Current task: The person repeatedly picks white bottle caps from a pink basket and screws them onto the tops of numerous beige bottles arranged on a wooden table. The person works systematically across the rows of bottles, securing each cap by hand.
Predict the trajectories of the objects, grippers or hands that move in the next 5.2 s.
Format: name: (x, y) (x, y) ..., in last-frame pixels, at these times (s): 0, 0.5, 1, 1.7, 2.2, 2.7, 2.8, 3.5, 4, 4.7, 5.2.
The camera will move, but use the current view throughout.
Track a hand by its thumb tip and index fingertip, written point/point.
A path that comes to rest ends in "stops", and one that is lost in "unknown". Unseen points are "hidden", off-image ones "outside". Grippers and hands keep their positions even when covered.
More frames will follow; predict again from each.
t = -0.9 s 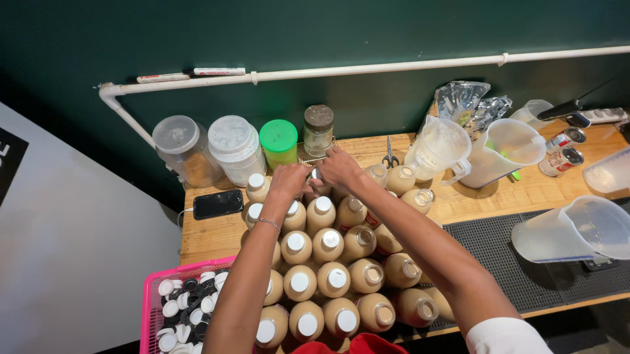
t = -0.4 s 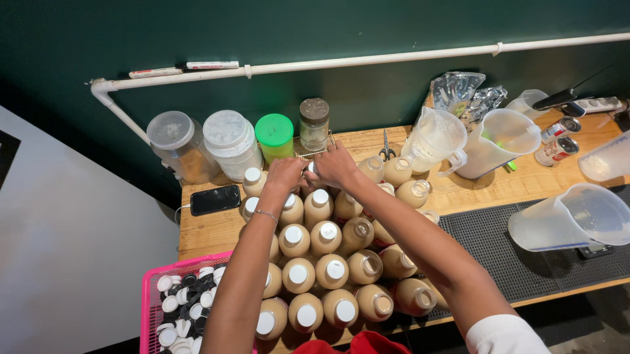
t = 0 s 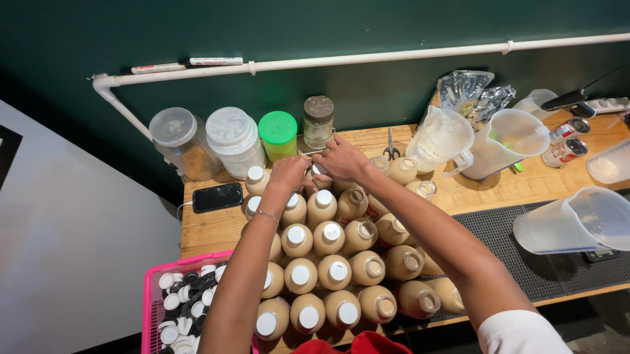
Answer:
left hand: (315, 186)/(307, 175) (311, 183)/(307, 176) (310, 180)/(304, 173) (312, 181)/(308, 173) (307, 179)/(304, 174) (314, 182)/(314, 169) (313, 181)/(315, 162) (187, 304)/(188, 279) (192, 330)/(192, 309) (175, 320)/(175, 299) (190, 309)/(194, 294)
right hand: (315, 176)/(322, 158) (309, 179)/(327, 167) (309, 172)/(311, 158) (313, 179)/(319, 163) (318, 171)/(321, 167) (315, 177)/(321, 166) (314, 177)/(317, 163) (186, 296)/(183, 275) (220, 288)/(223, 280) (180, 310)/(186, 293) (198, 345)/(194, 322)

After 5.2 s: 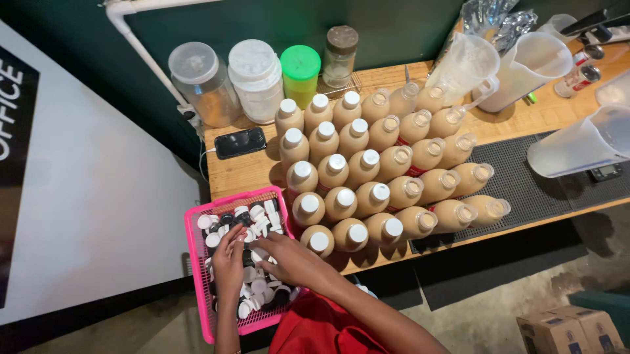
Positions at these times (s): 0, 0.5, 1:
left hand: (242, 237)/(242, 226) (374, 240)/(375, 218) (433, 249)/(412, 214)
right hand: (260, 264)/(251, 246) (419, 228)/(417, 206) (437, 233)/(423, 211)

